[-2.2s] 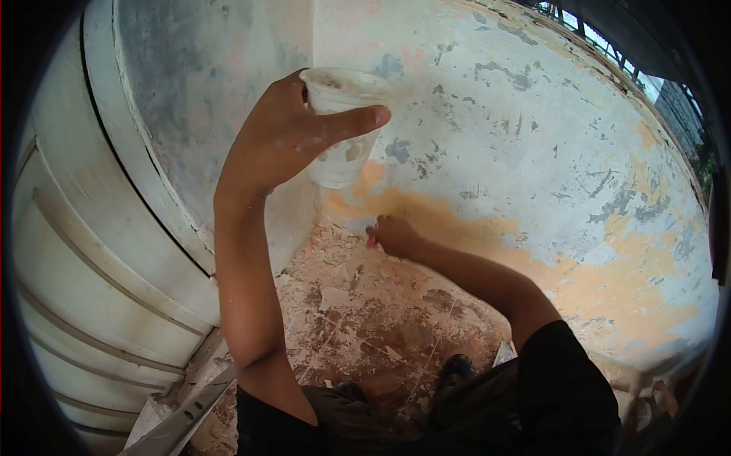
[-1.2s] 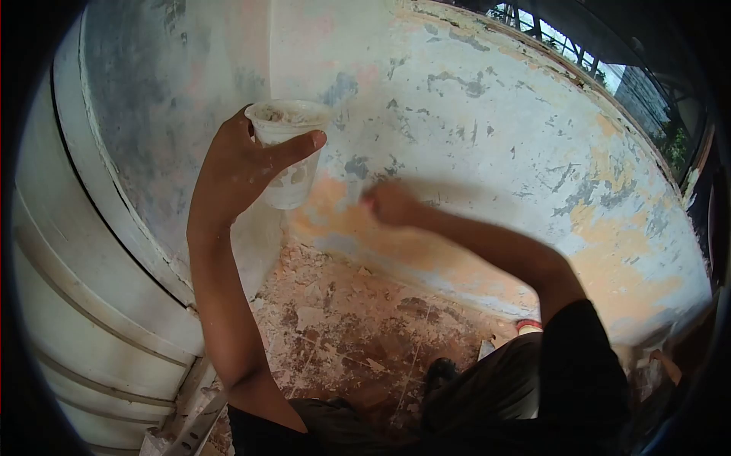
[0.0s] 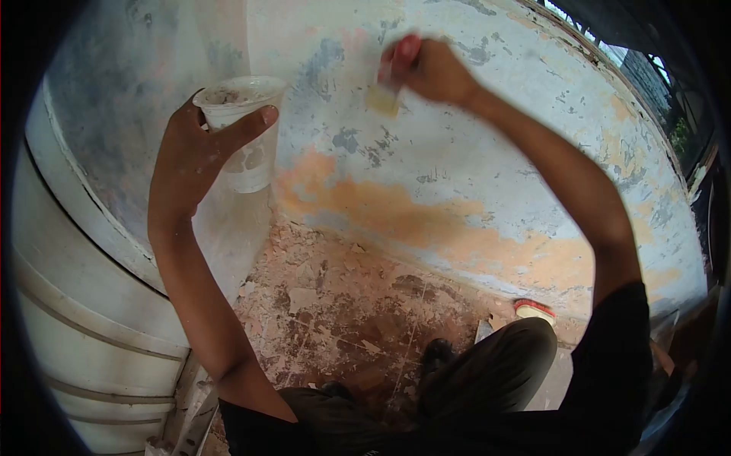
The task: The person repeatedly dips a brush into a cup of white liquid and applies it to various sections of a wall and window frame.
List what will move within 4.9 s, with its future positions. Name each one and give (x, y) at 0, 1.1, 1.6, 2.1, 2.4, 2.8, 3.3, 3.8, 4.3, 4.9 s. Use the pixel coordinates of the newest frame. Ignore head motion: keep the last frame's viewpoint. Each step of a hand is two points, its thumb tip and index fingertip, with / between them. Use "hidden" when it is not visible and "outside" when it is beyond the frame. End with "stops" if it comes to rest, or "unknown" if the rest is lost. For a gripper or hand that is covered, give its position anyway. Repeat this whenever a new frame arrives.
translucent plastic cup: (244, 130) hidden hidden hidden hidden hidden hidden (310, 109) (239, 120) (205, 136)
red-handled paintbrush: (394, 74) hidden hidden (401, 229) (405, 230) (408, 224) (410, 224) (416, 170) (376, 154) (335, 139)

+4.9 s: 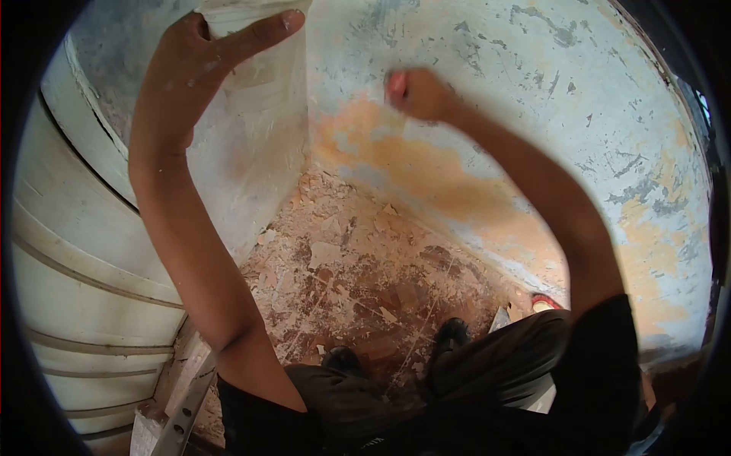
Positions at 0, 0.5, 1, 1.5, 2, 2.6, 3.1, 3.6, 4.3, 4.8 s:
translucent plastic cup: (258, 43) (361, 116) (415, 147) (417, 124) (436, 109) (349, 60) (347, 43) (365, 34) (346, 34) (364, 10)
red-handled paintbrush: (396, 87) (512, 22) (443, 108) (491, 114) (536, 97) outside (418, 121) (505, 71) (645, 112) outside
left hand: (302, 21)/(262, 27) (355, 157)/(372, 88) (400, 182)/(423, 114) (423, 166)/(432, 94) (461, 125)/(441, 75) (374, 65)/(352, 33) (385, 36)/(353, 10) (401, 27)/(368, 8) (381, 30)/(347, 11) (399, 8)/outside
right hand: (391, 93)/(392, 93) outside (441, 113)/(439, 106) (535, 101)/(522, 106) (569, 100)/(556, 97) outside (414, 130)/(419, 126) (515, 86)/(499, 79) (649, 142)/(645, 126) (563, 25)/outside

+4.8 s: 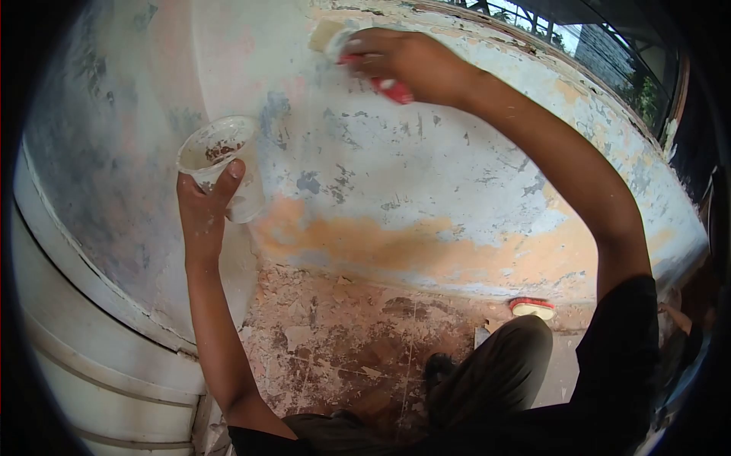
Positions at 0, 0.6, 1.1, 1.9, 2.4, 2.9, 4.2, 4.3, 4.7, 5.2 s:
translucent plastic cup: (225, 165) (215, 175) (210, 188) (214, 202) (227, 193) (233, 203) (222, 200) (225, 209) (260, 232) (287, 235)
red-handled paintbrush: (360, 62) (368, 113) (387, 251) (320, 208) (360, 166) (357, 247) (339, 257) (333, 257) (342, 149) (309, 187)
left hand: (240, 161)/(225, 142) (226, 170)/(214, 151) (224, 180)/(212, 160) (226, 182)/(208, 172) (244, 186)/(227, 169) (247, 188)/(228, 171) (242, 194)/(219, 174) (245, 210)/(226, 184) (269, 265)/(266, 208) (292, 267)/(291, 205)
right hand: (389, 79)/(356, 71) (395, 131)/(374, 123) (388, 260)/(382, 245) (321, 227)/(321, 220) (361, 171)/(357, 172) (354, 271)/(354, 260) (344, 270)/(338, 264) (336, 261)/(332, 255) (347, 122)/(345, 130) (308, 170)/(315, 176)

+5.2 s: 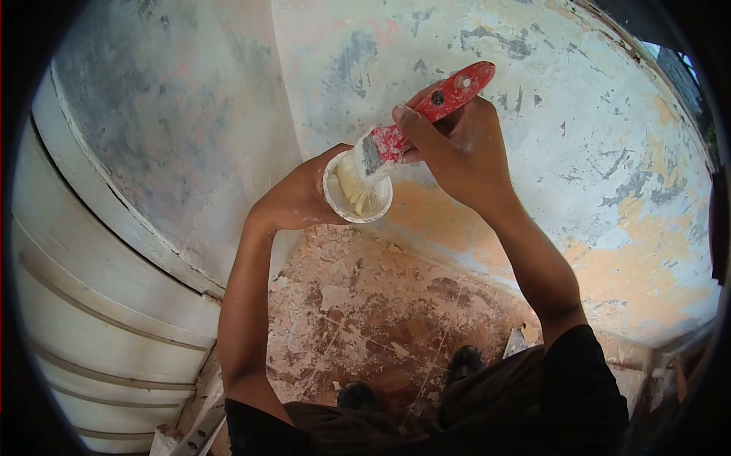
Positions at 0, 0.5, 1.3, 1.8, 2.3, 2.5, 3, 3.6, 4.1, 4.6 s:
translucent plastic cup: (358, 189) (355, 177) (352, 190) (369, 185) (370, 181) (371, 176) (381, 165) (312, 153) (318, 142) (309, 153)
red-handled paintbrush: (402, 137) (398, 141) (399, 165) (411, 146) (443, 136) (440, 135) (552, 67) (463, 106) (464, 72) (522, 48)
left hand: (356, 227)/(368, 155) (364, 215)/(365, 147) (351, 232)/(366, 163) (371, 228)/(381, 154) (378, 218)/(380, 146) (377, 213)/(381, 140) (377, 197)/(393, 133) (318, 188)/(324, 116) (325, 179)/(327, 100) (317, 189)/(317, 113)
right hand: (405, 115)/(409, 126) (395, 134)/(402, 127) (391, 179)/(384, 154) (408, 138)/(418, 139) (473, 104)/(460, 117) (475, 116)/(459, 124) (575, 74)/(570, 70) (457, 137)/(449, 120) (462, 73)/(461, 70) (524, 77)/(507, 62)

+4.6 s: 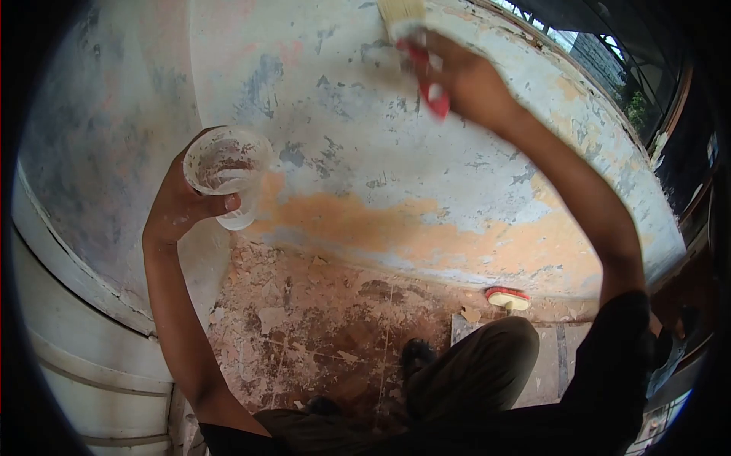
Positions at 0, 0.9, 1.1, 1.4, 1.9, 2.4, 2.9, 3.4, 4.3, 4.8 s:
translucent plastic cup: (230, 173) (207, 181) (210, 182) (258, 186) (247, 190) (235, 168) (220, 173) (224, 170) (215, 164) (230, 174)
red-handled paintbrush: (418, 55) (392, 120) (341, 240) (354, 204) (385, 163) (319, 122) (303, 241) (393, 27) (462, 82) (377, 252)
left hand: (240, 205)/(234, 135) (216, 196)/(208, 149) (225, 194)/(216, 149) (272, 204)/(265, 151) (259, 209)/(252, 160) (253, 185)/(240, 135) (235, 184)/(223, 139) (236, 184)/(229, 139) (228, 177)/(219, 135) (244, 192)/(233, 142)
right hand: (421, 80)/(403, 69) (372, 111)/(371, 104) (338, 253)/(333, 243) (347, 212)/(340, 207) (380, 198)/(382, 186) (311, 127)/(311, 128) (303, 254)/(300, 249) (389, 36)/(383, 34) (461, 94)/(451, 86) (379, 264)/(376, 260)

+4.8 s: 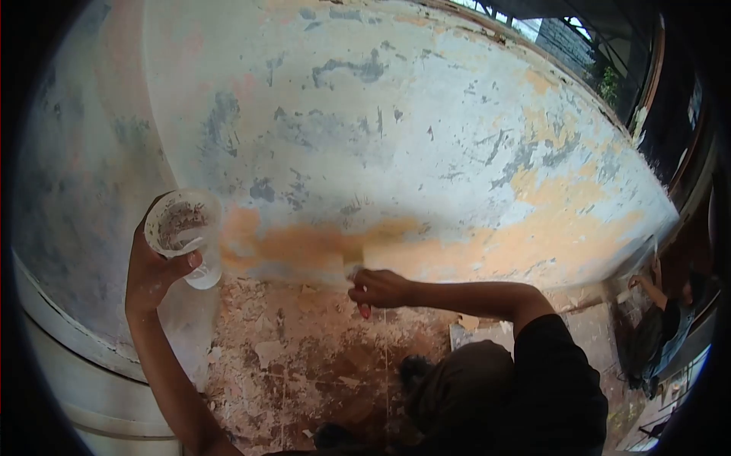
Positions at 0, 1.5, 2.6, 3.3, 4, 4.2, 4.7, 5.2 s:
translucent plastic cup: (187, 236) (216, 209) (221, 227) (207, 236) (213, 273) (236, 260) (304, 224) (336, 164)
red-handled paintbrush: (359, 280) (399, 23) (375, 268) (439, 132) (350, 336) (344, 343) (357, 326) (369, 293)
left hand: (202, 256)/(188, 200) (234, 235)/(219, 173) (239, 254)/(224, 189) (223, 266)/(206, 200) (248, 299)/(232, 237) (268, 291)/(242, 231) (335, 258)/(307, 200) (376, 205)/(337, 129)
right hand: (362, 292)/(358, 289) (401, 33)/(390, 29) (376, 268)/(369, 265) (441, 153)/(431, 138) (347, 337)/(342, 335) (349, 343)/(345, 340) (360, 315)/(359, 318) (371, 291)/(365, 282)

